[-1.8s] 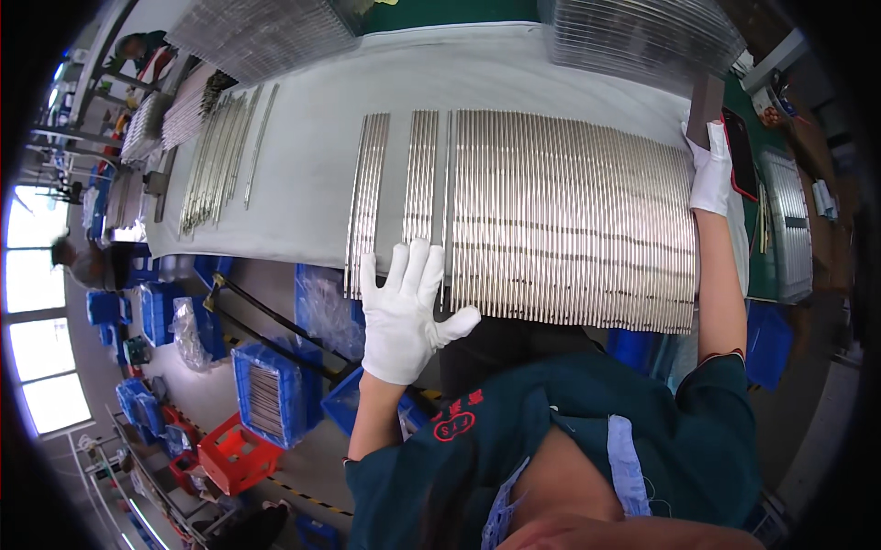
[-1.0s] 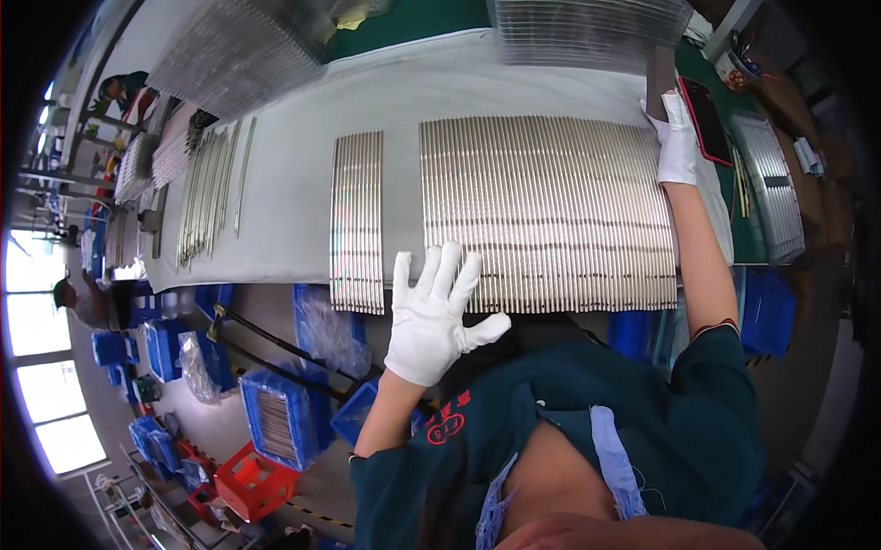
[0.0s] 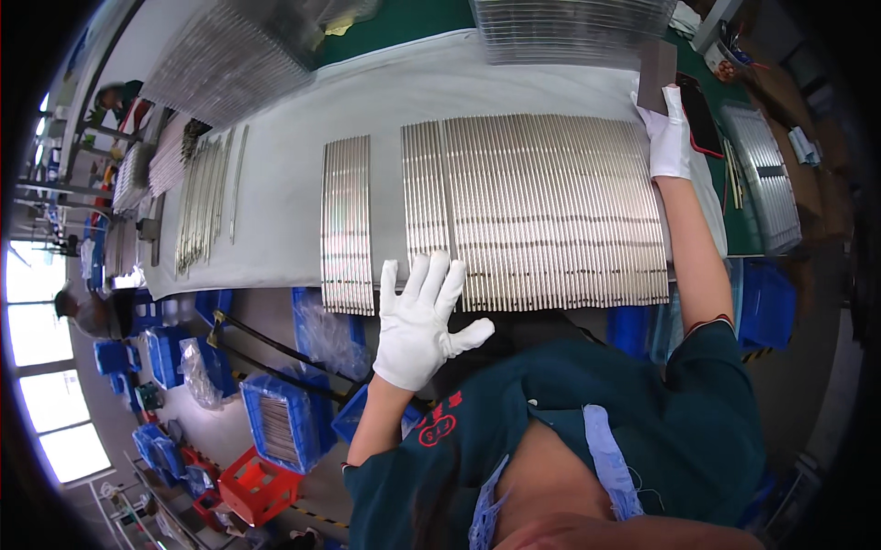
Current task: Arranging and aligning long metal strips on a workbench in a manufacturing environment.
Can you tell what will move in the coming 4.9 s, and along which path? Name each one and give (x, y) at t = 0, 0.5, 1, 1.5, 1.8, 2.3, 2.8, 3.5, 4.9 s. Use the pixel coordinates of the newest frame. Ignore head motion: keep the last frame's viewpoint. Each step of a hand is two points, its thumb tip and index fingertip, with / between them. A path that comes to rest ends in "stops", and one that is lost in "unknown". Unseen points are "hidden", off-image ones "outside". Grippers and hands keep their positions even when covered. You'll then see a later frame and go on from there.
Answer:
bunch of metal rods: (425, 209) (387, 218) hidden hidden hidden hidden hidden hidden hidden
bunch of metal rods: hidden (463, 206) (426, 210) (451, 206) (424, 205) hidden hidden hidden hidden
bunch of metal rods: hidden hidden hidden hidden hidden (488, 203) (462, 203) (453, 204) hidden
left hand: (489, 327)/(453, 260) (508, 318)/(473, 251) (470, 313)/(428, 257) (525, 328)/(497, 257) (481, 316)/(447, 257) (539, 323)/(523, 251) (503, 316)/(471, 251) (519, 315)/(502, 250) (541, 322)/(535, 248)

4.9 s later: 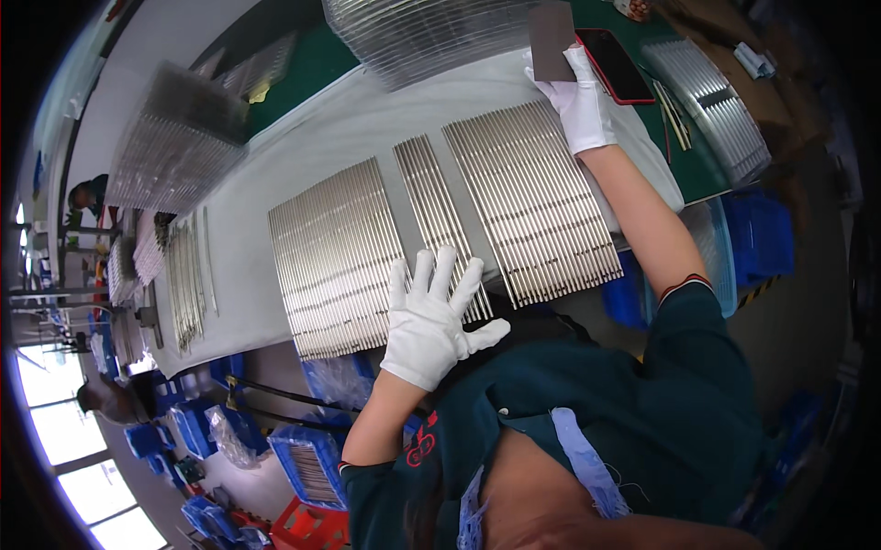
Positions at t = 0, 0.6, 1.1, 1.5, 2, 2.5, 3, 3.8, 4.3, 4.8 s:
dark grey sanding block: (552, 41) (554, 39) (553, 39) (554, 40) (489, 82) (496, 93) (485, 101) (490, 135) (493, 156) (497, 153)
single metal rod: hidden hidden hidden hidden hidden (479, 211) (489, 207) (495, 220) (502, 227) (498, 229)
bunch of metal rods: (493, 209) (476, 209) (475, 210) (473, 210) (469, 213) (440, 223) hidden hidden hidden hidden
left hand: (503, 326)/(476, 257) (537, 322)/(515, 246) (540, 317)/(515, 244) (534, 318)/(512, 246) (523, 320)/(498, 251) (520, 322)/(495, 260) (529, 287)/(525, 251) (553, 308)/(536, 270) (557, 311)/(539, 273) (554, 313)/(530, 277)
right hand: (568, 43)/(545, 36) (573, 40)/(550, 35) (572, 40)/(551, 35) (566, 42)/(548, 34) (490, 111)/(503, 58) (500, 109)/(531, 69) (497, 108)/(501, 61) (512, 137)/(490, 93) (514, 159)/(482, 129) (517, 159)/(489, 124)

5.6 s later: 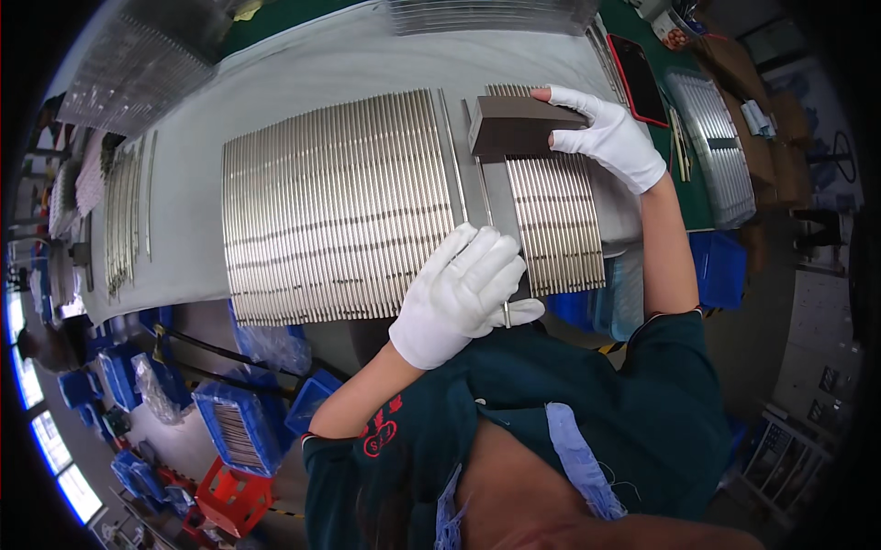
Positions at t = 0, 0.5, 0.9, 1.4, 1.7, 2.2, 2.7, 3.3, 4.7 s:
dark grey sanding block: (523, 126) (569, 99) (544, 105) (486, 132) (501, 128) (560, 77) (571, 73) (572, 76) (533, 120)
left hand: (535, 308)/(513, 270) (531, 309)/(521, 265) (530, 310)/(516, 270) (524, 306)/(514, 264) (535, 307)/(516, 261) (524, 308)/(521, 269) (516, 303)/(517, 272) (527, 316)/(510, 276) (514, 313)/(497, 271)
right hand: (537, 144)/(520, 95) (589, 119)/(588, 70) (559, 120)/(557, 73) (522, 147)/(500, 98) (533, 150)/(511, 100) (578, 105)/(589, 62) (584, 100)/(606, 60) (584, 102)/(606, 62) (554, 127)/(542, 79)

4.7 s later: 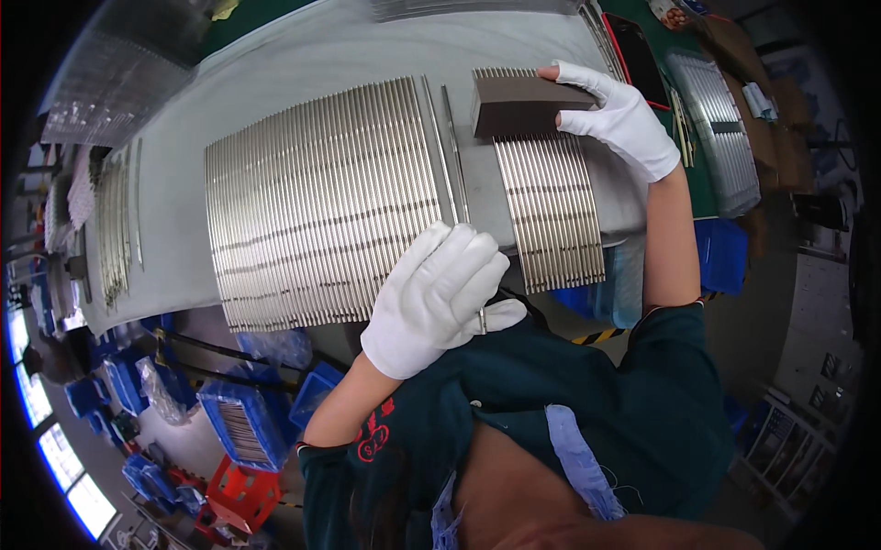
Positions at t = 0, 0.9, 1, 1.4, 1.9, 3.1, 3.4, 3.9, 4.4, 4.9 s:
dark grey sanding block: (527, 106) (557, 18) (561, 18) (578, 19) (583, 22) (571, 33) stops
bunch of metal rods: hidden (427, 183) (425, 183) (427, 181) (450, 174) hidden hidden hidden hidden hidden
bunch of metal rods: hidden hidden hidden hidden (511, 177) (479, 179) (498, 177) (486, 179) stops
left hand: (510, 311)/(491, 268) (479, 298)/(463, 245) (478, 297)/(462, 244) (463, 311)/(450, 250) (493, 311)/(497, 249) (482, 315)/(498, 264) (515, 306)/(532, 256) (492, 310)/(504, 261) (480, 314)/(490, 264) (482, 309)/(492, 260)
right hand: (549, 113)/(536, 62) (567, 29)/(591, 5) (571, 31)/(598, 8) (590, 23)/(611, 7) (597, 16)/(612, 7) (593, 14)/(602, 4) stops

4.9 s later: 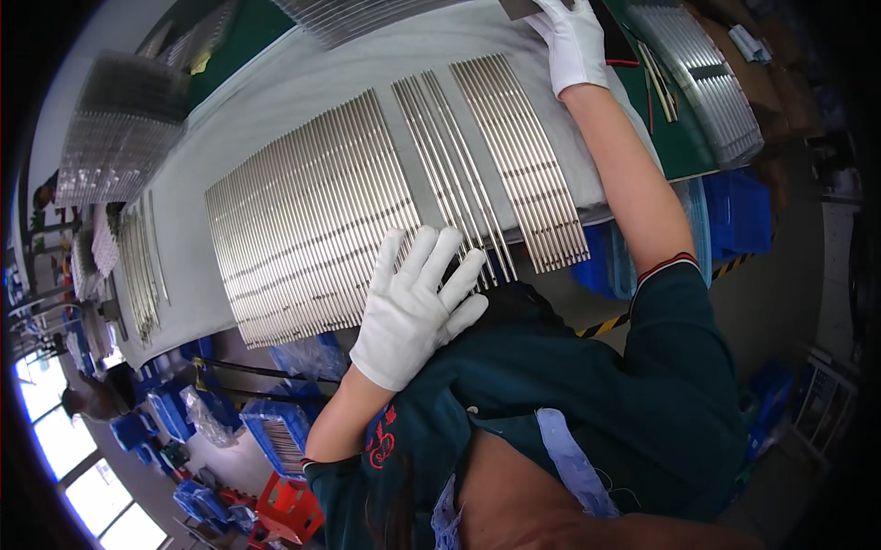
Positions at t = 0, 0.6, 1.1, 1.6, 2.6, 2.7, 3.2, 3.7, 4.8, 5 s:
dark grey sanding block: (520, 7) (517, 4) (470, 22) (437, 182) (491, 12) (488, 13) (500, 9) stops
bunch of metal rods: (453, 179) (456, 177) (463, 173) (470, 200) (461, 173) (459, 173) (438, 181) hidden hidden hidden
bunch of metal rods: hidden hidden hidden hidden hidden hidden (513, 165) (507, 162) (481, 167) (444, 176)
left hand: (476, 303)/(475, 253) (478, 299)/(461, 252) (481, 284)/(481, 241) (487, 281)/(480, 264) (491, 283)/(490, 243) (495, 286)/(494, 243) (476, 307)/(468, 256) (542, 290)/(555, 232) (519, 298)/(519, 237) (529, 298)/(532, 231)
right hand: outside outside (488, 27)/outside (485, 174)/(441, 142) outside outside outside outside stops

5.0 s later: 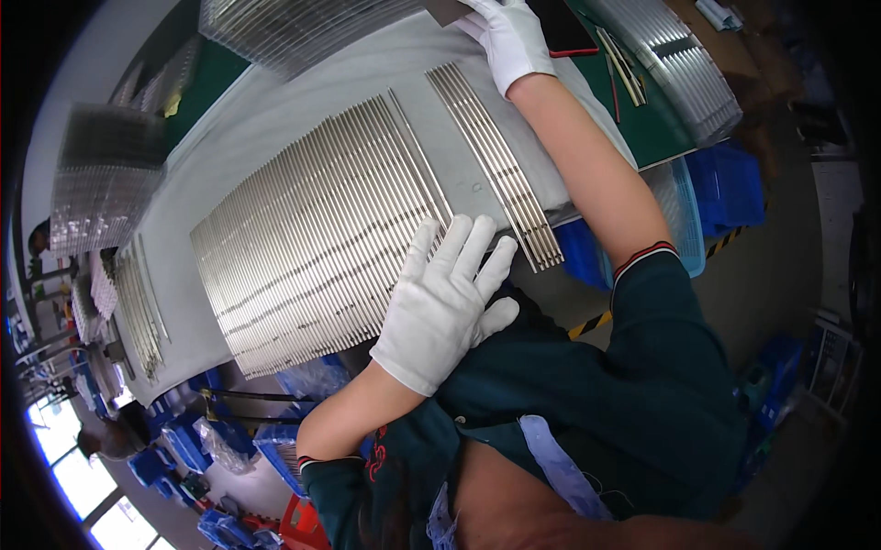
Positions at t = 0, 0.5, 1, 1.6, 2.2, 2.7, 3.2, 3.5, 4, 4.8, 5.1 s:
dark grey sanding block: (446, 10) (453, 2) (440, 8) (442, 9) (438, 5) (438, 9) (440, 11) (424, 17) (434, 20) stops
bunch of metal rods: (501, 164) (485, 164) (470, 170) (452, 183) (477, 166) (452, 180) (502, 161) stops
bunch of metal rods: hidden hidden hidden hidden hidden hidden (407, 198) (426, 188) (415, 196) (463, 175) (463, 175)
bunch of metal rods: hidden hidden hidden hidden hidden hidden hidden hidden hidden (374, 215) (389, 204)
left hand: (510, 306)/(504, 239) (536, 298)/(537, 229) (518, 302)/(513, 238) (492, 308)/(481, 246) (542, 296)/(535, 227) (506, 314)/(495, 245) (472, 314)/(438, 243) (506, 311)/(486, 237) (477, 323)/(453, 257) (443, 329)/(405, 268) (473, 315)/(452, 257)
right hand: outside outside outside outside outside outside outside (440, 3)/outside stops

